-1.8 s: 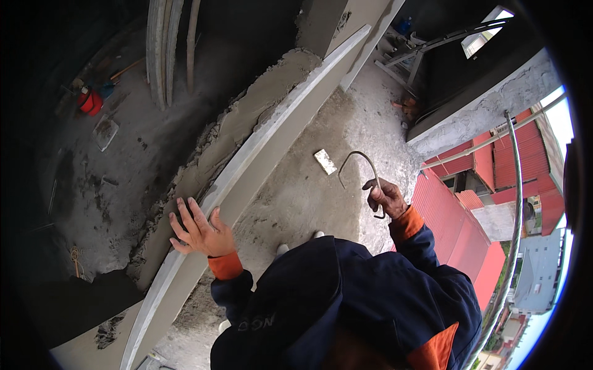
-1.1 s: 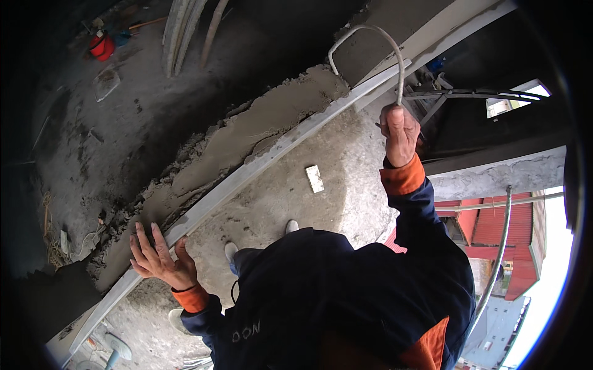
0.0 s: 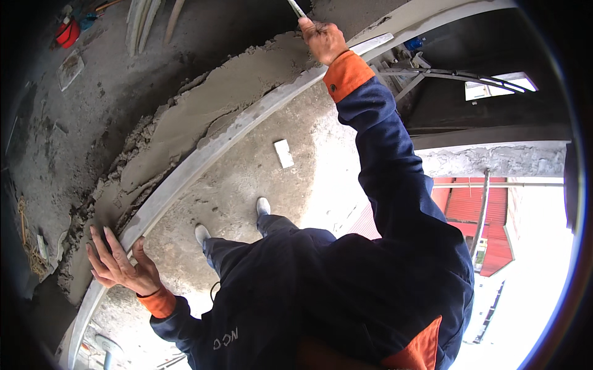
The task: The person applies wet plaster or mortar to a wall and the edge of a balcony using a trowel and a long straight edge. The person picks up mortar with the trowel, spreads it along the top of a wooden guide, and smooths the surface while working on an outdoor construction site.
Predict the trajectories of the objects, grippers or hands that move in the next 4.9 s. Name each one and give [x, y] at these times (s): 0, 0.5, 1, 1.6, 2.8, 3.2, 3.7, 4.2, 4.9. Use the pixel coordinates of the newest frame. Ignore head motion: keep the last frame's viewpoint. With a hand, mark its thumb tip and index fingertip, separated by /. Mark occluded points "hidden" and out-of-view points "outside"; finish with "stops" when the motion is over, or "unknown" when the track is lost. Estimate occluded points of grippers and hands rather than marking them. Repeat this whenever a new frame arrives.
bent steel rod clamp: [295, 6] [318, 14] [317, 10] [283, 15] [280, 30] stops
long aluminium straight edge: [148, 213] [142, 209] [144, 214] [141, 220] [104, 272] [98, 264] [96, 249] [52, 289] hidden
left hand: [139, 239]/[105, 224] [127, 235]/[105, 223] [128, 234]/[103, 225] [136, 236]/[106, 224] [148, 252]/[117, 254] [84, 328]/[80, 349] [78, 319]/[70, 338] [70, 329]/[65, 343] [124, 288]/[106, 281]
right hand: [300, 20]/[308, 36] [319, 22]/[323, 44] [323, 32]/[326, 52] [307, 54]/[312, 52] [165, 192]/[186, 186] [167, 170]/[190, 159] [169, 200]/[187, 185] [224, 300]/[226, 305] [217, 313]/[217, 313]

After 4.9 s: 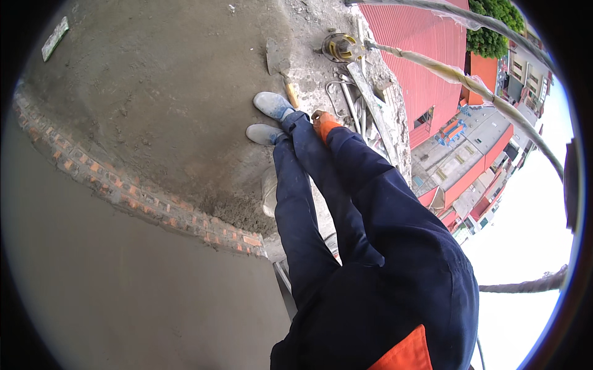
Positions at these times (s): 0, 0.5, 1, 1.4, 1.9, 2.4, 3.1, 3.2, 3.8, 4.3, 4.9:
bent steel rod clamp: [330, 88] [326, 87] [307, 78] [305, 81] [299, 87] [283, 106] outside outside hidden outside outside
left hand: [177, 342]/[186, 333] [163, 312]/[170, 308] [172, 328]/[178, 320] outside outside outside outside outside outside outside outside
right hand: [312, 121]/[314, 119] [325, 82]/[331, 89] [317, 104]/[315, 107] [332, 79]/[332, 74] [349, 114]/[340, 99] [335, 127]/[346, 113] outside outside unknown

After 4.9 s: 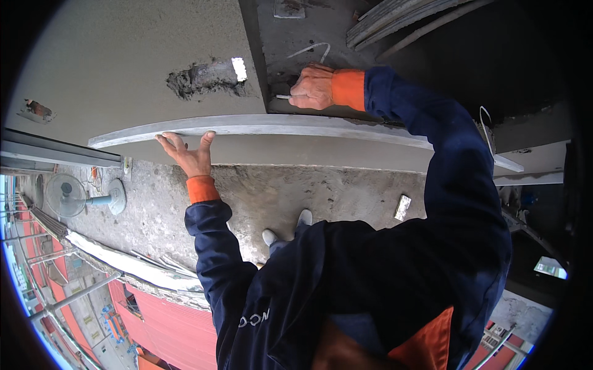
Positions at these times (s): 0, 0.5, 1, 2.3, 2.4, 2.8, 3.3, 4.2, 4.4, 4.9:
bent steel rod clamp: [325, 44] [319, 49] [323, 62] [324, 73] [327, 76] [329, 85] stops
long aluminium straight edge: [320, 126] [309, 131] [309, 138] [274, 132] [268, 130] [280, 123] [313, 138] stops
left hand: [214, 133]/[169, 128] [214, 130]/[165, 131] [216, 129]/[162, 131] [218, 129]/[164, 133] [219, 129]/[166, 132] [226, 115]/[175, 116] [139, 217]/[119, 216] [290, 302]/[285, 306] [340, 299]/[335, 303] [335, 294]/[332, 294]
right hand: [293, 101]/[309, 98] [293, 115]/[310, 106] [291, 118]/[307, 111] [280, 139]/[294, 134] [280, 138]/[293, 134] [289, 136]/[291, 130] [317, 186]/[318, 175] [344, 183]/[346, 180] [331, 196]/[333, 193] [287, 259]/[288, 254]

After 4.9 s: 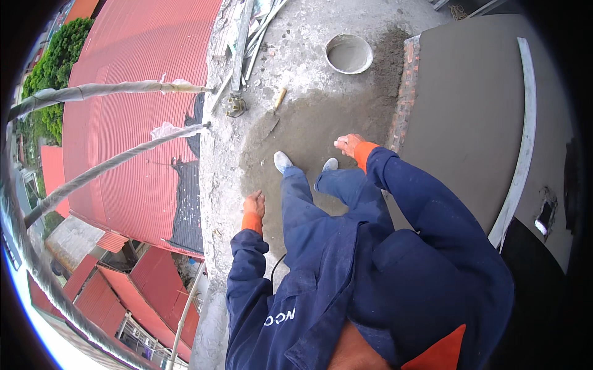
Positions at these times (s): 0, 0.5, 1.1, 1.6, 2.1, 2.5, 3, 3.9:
wooden-handled trowel: [274, 113] [274, 106] [383, 123] [382, 118] [388, 98] [394, 89] [409, 105] [454, 321]
left hand: [265, 196]/[261, 191] [291, 187]/[277, 181] [297, 175]/[288, 170] [299, 169]/[288, 164] [303, 158]/[292, 154] [307, 147]/[296, 142] [332, 100]/[330, 90] [504, 297]/[493, 286]
right hand: [336, 147]/[337, 147] [278, 109]/[270, 105] [378, 127]/[381, 134] [379, 120]/[379, 128] [385, 93]/[386, 102] [391, 90]/[393, 99] [407, 111]/[398, 117] [444, 328]/[445, 326]

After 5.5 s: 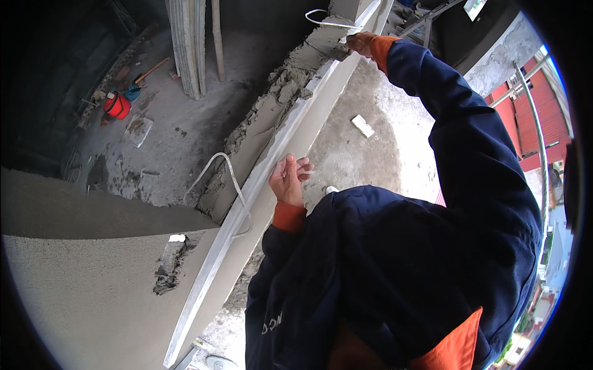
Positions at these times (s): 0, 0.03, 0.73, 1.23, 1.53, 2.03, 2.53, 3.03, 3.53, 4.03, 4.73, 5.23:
wooden-handled trowel: [334, 44] [332, 46] [294, 96] [320, 91] [291, 86] [271, 137] [315, 60] [331, 48] [304, 117] [291, 32] [277, 77] [298, 50]
left hand: [289, 156]/[296, 156] [288, 158]/[294, 157] [275, 160]/[285, 157] [274, 160]/[284, 155] [274, 160]/[285, 156] [277, 159]/[288, 155] [274, 166]/[283, 161] [273, 164]/[283, 160] [276, 159]/[286, 154] stops
right hand: [345, 50]/[345, 49] [344, 50]/[345, 49] [313, 102]/[318, 100] [343, 85]/[346, 92] [306, 80]/[310, 86] [296, 140]/[299, 137] [334, 61]/[336, 58] [346, 54]/[344, 51] [326, 116]/[329, 118] [324, 35]/[323, 28] [299, 80]/[295, 74] [317, 52]/[310, 46]

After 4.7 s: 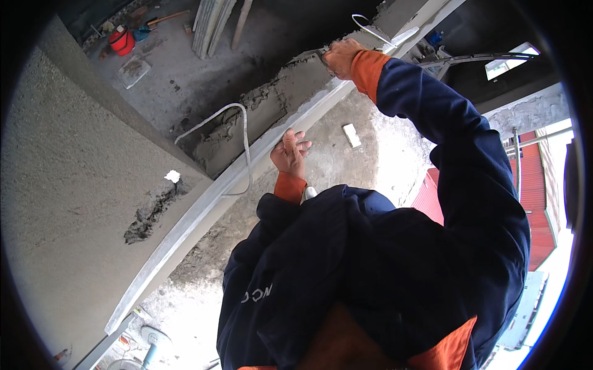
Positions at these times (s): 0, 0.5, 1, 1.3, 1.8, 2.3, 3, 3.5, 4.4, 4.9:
wooden-handled trowel: [315, 55] [339, 41] [363, 25] [359, 127] [278, 228] [245, 219] [233, 234] [203, 278] [198, 299] [157, 276]
left hand: [289, 129]/[295, 130] [290, 132]/[294, 131] [285, 126]/[287, 129] [295, 210]/[295, 213] [291, 261]/[293, 260] [274, 254]/[276, 255] [253, 265]/[255, 263] [242, 270]/[244, 268] [208, 302]/[208, 302] [167, 284]/[163, 282]
right hand: [335, 66]/[333, 59] [355, 50]/[351, 42] [384, 45]/[381, 47] [389, 137]/[379, 136] [297, 224]/[297, 220] [255, 226]/[255, 217] [243, 240]/[242, 231] [207, 278]/[212, 274] [216, 292]/[222, 291] [275, 292]/[281, 291]

